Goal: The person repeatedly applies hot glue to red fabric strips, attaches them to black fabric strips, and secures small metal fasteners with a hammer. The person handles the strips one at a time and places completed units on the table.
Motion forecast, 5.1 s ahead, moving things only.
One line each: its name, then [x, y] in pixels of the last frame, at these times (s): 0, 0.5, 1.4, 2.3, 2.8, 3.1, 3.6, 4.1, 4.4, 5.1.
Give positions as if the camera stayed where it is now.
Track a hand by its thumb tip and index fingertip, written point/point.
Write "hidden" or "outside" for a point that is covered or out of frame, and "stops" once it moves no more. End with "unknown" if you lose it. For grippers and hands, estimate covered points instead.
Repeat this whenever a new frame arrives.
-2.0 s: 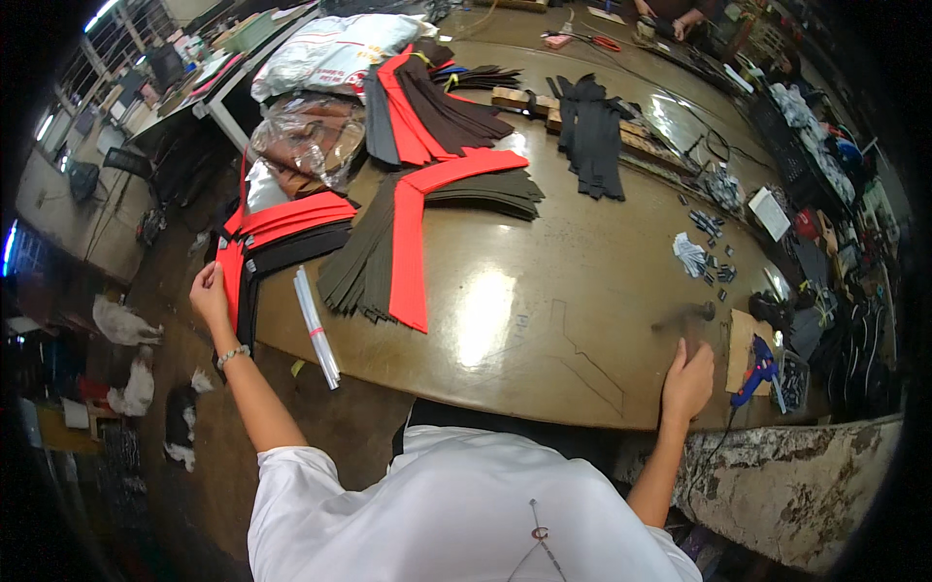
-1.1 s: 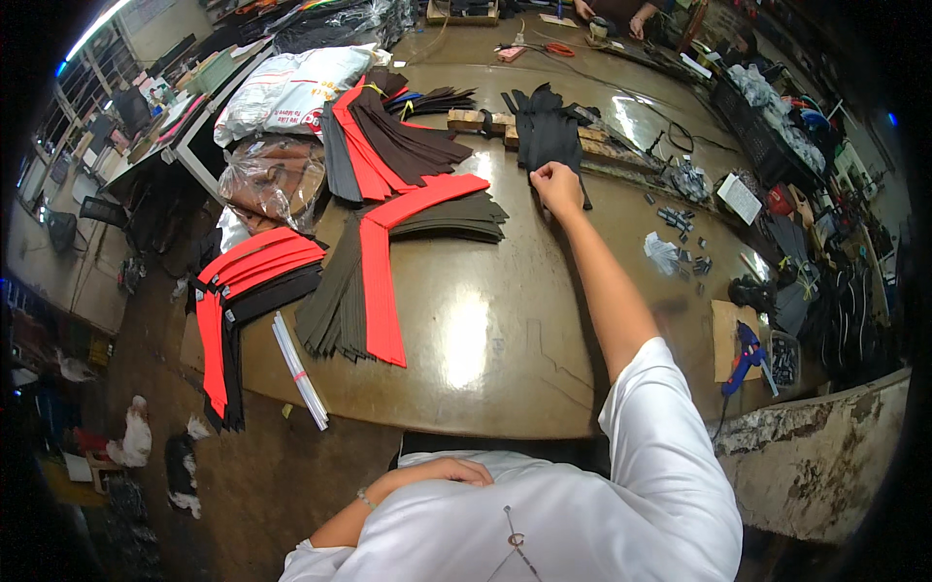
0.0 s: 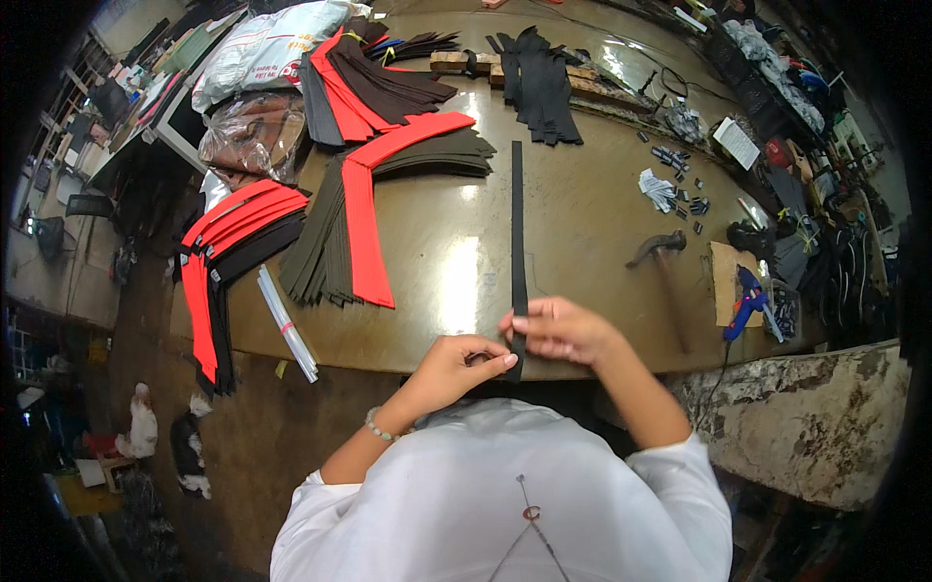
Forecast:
blue hot glue gun: [751, 297] [751, 297] [691, 248] [540, 262] [746, 282] [707, 275] stops
narrow black fabric strip: [518, 255] [501, 250] stops
red V-shaped fabric strip: [355, 163] [355, 163] [355, 163] [355, 163] [355, 163] [355, 163] [398, 151] [504, 269] stops
left hand: [509, 362]/[503, 365] [498, 382]/[497, 362] [500, 380]/[497, 355] [502, 383]/[498, 358] [503, 381]/[500, 358] [502, 383]/[502, 360] [501, 382]/[499, 358] [499, 382]/[496, 356] [499, 383]/[497, 356] [483, 293]/[487, 278]
right hand: [518, 318]/[507, 321] [498, 163]/[508, 156] [687, 264]/[689, 261] [552, 267]/[560, 243] [725, 302]/[735, 313] [442, 180]/[426, 158] [405, 171]/[400, 157] [512, 273]/[517, 260] [512, 277]/[516, 262] [639, 286]/[654, 247]

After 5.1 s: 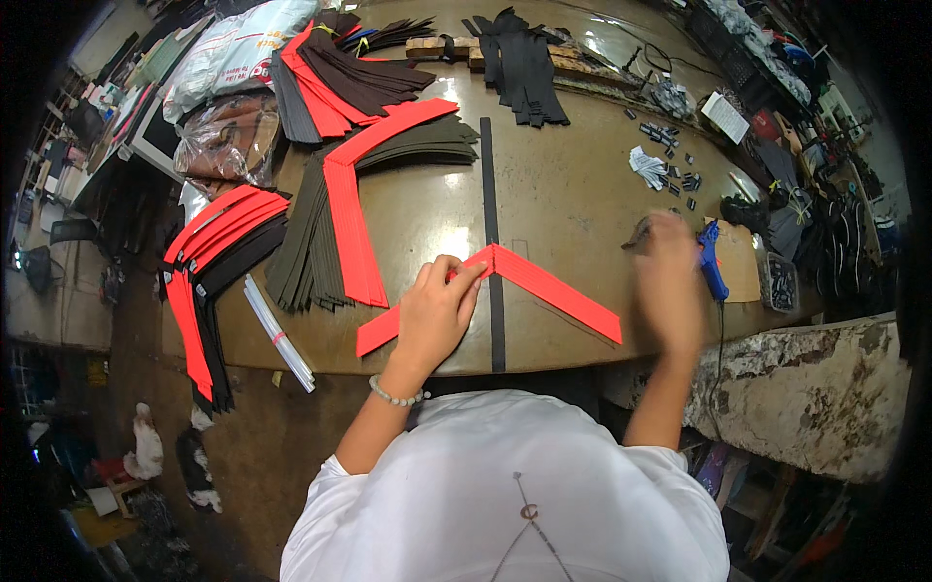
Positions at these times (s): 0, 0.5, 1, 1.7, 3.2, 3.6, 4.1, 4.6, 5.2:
blue hot glue gun: [709, 253] [718, 252] [610, 223] [549, 245] [751, 286] stops
small grey printed label: hidden hidden hidden hidden [426, 300] [466, 323] [482, 271] stops
left hand: [477, 284]/[481, 269] [476, 283]/[478, 269] [475, 283]/[476, 269] [478, 281]/[477, 265] [450, 276]/[444, 283] [460, 323]/[462, 328] [473, 272]/[464, 274] [481, 277]/[474, 263] [482, 280]/[481, 263]
right hand: [636, 266]/[649, 226] [719, 279]/[731, 252] [614, 243]/[621, 224] [541, 259]/[556, 247] [668, 208]/[676, 207] [485, 349]/[476, 321] [545, 288]/[543, 278] [524, 349]/[514, 323] [504, 265]/[500, 254]

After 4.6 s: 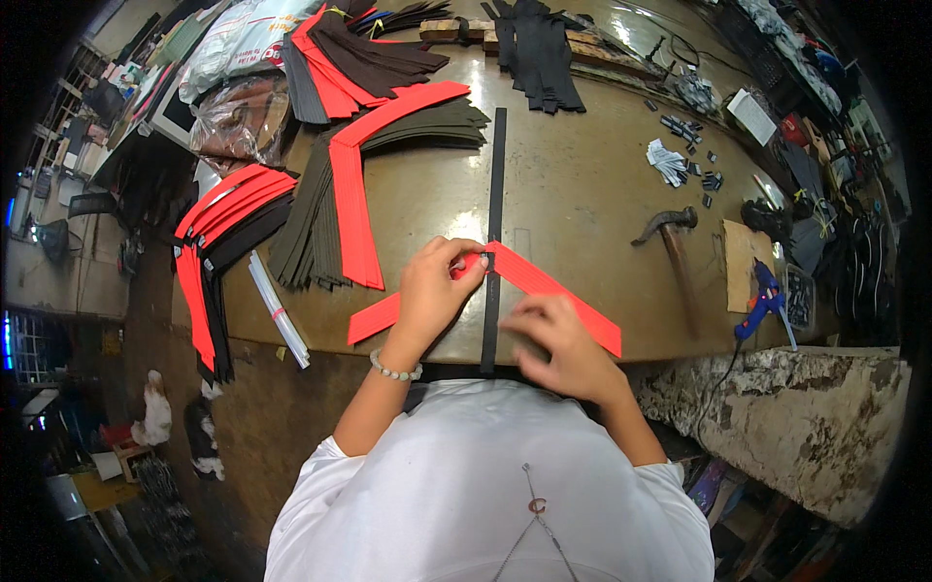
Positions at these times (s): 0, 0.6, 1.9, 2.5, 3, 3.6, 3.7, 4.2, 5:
claw hammer: [676, 258] [676, 258] [676, 258] [679, 260] [559, 272] [669, 255] stops
narrow black fabric strip: [495, 236] [496, 225] [495, 217] [499, 225] [499, 225] [514, 218] [530, 187] [550, 215] [491, 213]
red V-shaped fabric strip: [494, 256] [495, 260] [494, 258] [493, 260] [503, 256] [517, 256] [530, 222] [532, 260] [500, 257]
small grey printed label: [486, 260] [486, 265] [486, 260] [491, 258] [491, 258] hidden hidden hidden [469, 229]
left hand: [482, 264]/[476, 250] [484, 267]/[483, 250] [490, 267]/[493, 242] [466, 275]/[465, 261] [476, 277]/[470, 259] [501, 273]/[485, 276] [502, 256]/[492, 271] [521, 268]/[513, 250] [490, 256]/[483, 252]
right hand: [520, 342]/[511, 314] [506, 253]/[503, 242] [525, 279]/[508, 254] [679, 255]/[695, 258] [540, 283]/[559, 281] [658, 258]/[672, 240] [614, 252]/[616, 234] [533, 265]/[541, 272] [507, 242]/[487, 210]

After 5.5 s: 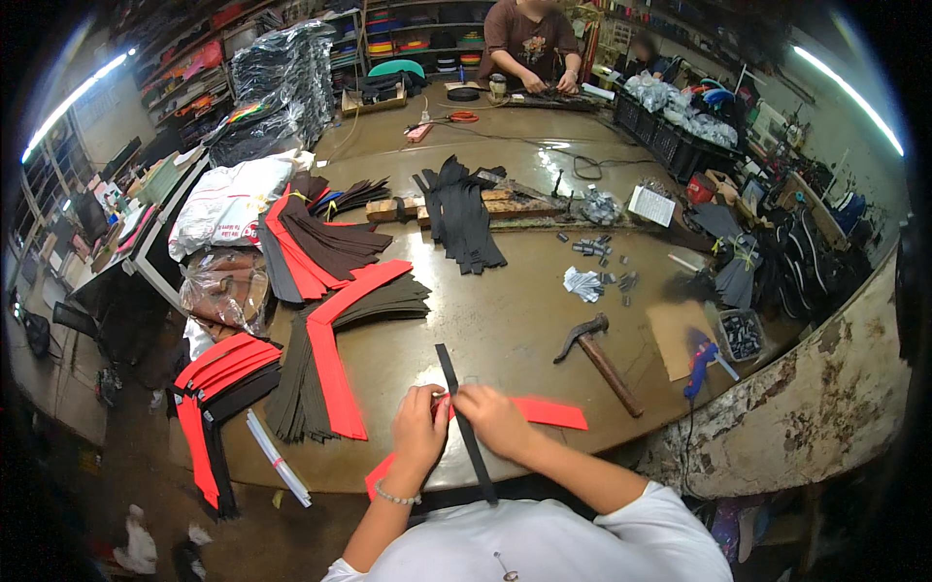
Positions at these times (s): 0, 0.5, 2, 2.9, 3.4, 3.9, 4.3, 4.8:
blue hot glue gun: [703, 358] [703, 358] [497, 358] [684, 340] stops
red V-shaped fabric strip: [453, 404] [457, 401] [463, 384] stops
small grey printed label: hidden hidden hidden [416, 427] [468, 412] [474, 433] [464, 426] [462, 425]
left hand: [446, 405]/[443, 394] [449, 410]/[458, 392] [444, 417]/[450, 404] [351, 396]/[411, 368] [447, 434]/[445, 417] [463, 435]/[465, 418] [442, 431]/[446, 418] [456, 432]/[456, 425]
right hand: [462, 409]/[458, 400] [478, 438]/[467, 434] [496, 371]/[514, 346] [660, 361]/[673, 370] [473, 409]/[468, 411] [476, 424]/[469, 426] [476, 424]/[466, 427] [471, 428]/[465, 418]

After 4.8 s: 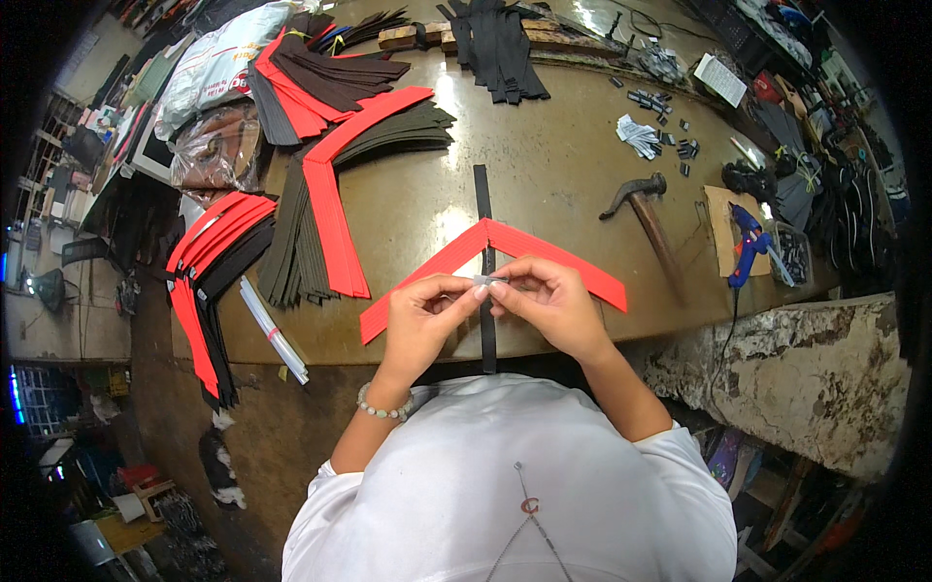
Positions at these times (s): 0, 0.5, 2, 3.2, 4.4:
narrow black fabric strip: [488, 260] [488, 260] [488, 262] [477, 205] [475, 206]
red V-shaped fabric strip: [486, 231] [486, 231] [487, 232] [481, 251] [480, 256]
small grey printed label: [485, 284] [491, 253] [499, 233] [489, 256] [488, 256]
left hand: [477, 292]/[477, 283] [482, 257]/[474, 260] [479, 243]/[468, 232] [477, 262]/[483, 233] [488, 255]/[463, 246]
right hand: [496, 288]/[489, 274] [495, 259]/[501, 260] [499, 246]/[511, 225] [525, 290]/[504, 264] [654, 229]/[665, 238]

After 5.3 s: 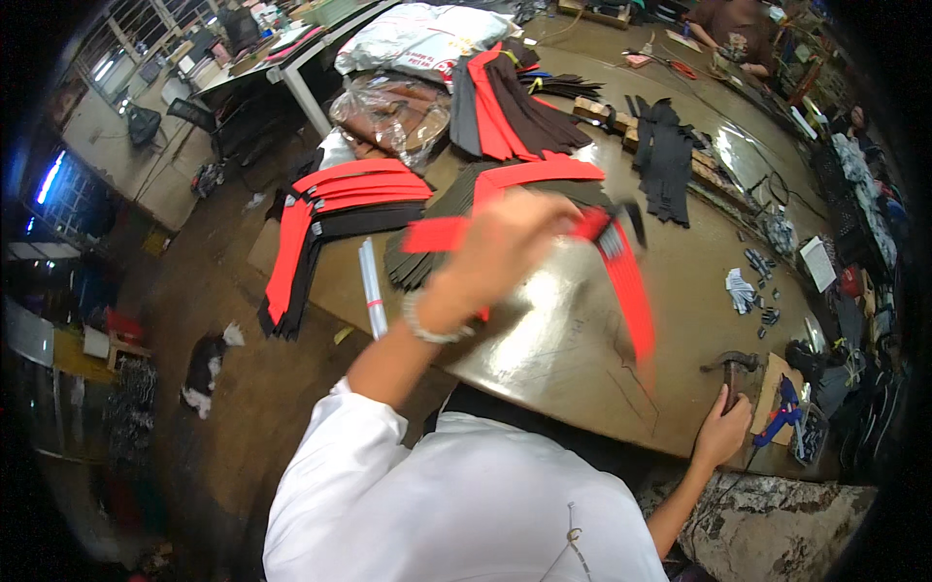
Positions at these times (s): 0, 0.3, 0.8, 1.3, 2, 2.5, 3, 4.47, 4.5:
blue hot glue gun: [785, 412] [785, 412] [785, 412] [785, 412] [785, 412] [785, 412] [775, 356] [781, 407] [781, 406]
narrow black fabric strip: [629, 215] [261, 122] hidden hidden hidden hidden hidden hidden hidden
red V-shaped fabric strip: [600, 227] [270, 141] [313, 178] stops
small grey printed label: [610, 244] [276, 142] hidden hidden hidden hidden hidden hidden hidden
narrow black fabric strip: hidden hidden hidden [642, 170] [594, 298] stops
left hand: [558, 233]/[562, 219] [266, 166]/[262, 160] [560, 153]/[557, 144] [644, 192]/[633, 197] [550, 402]/[551, 393] [549, 414]/[553, 397] [547, 418]/[553, 401] [497, 195]/[470, 182] [497, 197]/[469, 183]
right hand: [726, 389]/[738, 398] [724, 392]/[736, 401] [721, 393]/[734, 402] [725, 387]/[741, 389] [621, 236]/[623, 240] [722, 321]/[734, 316] [759, 367]/[767, 368] [763, 426]/[755, 444] [760, 422]/[753, 438]

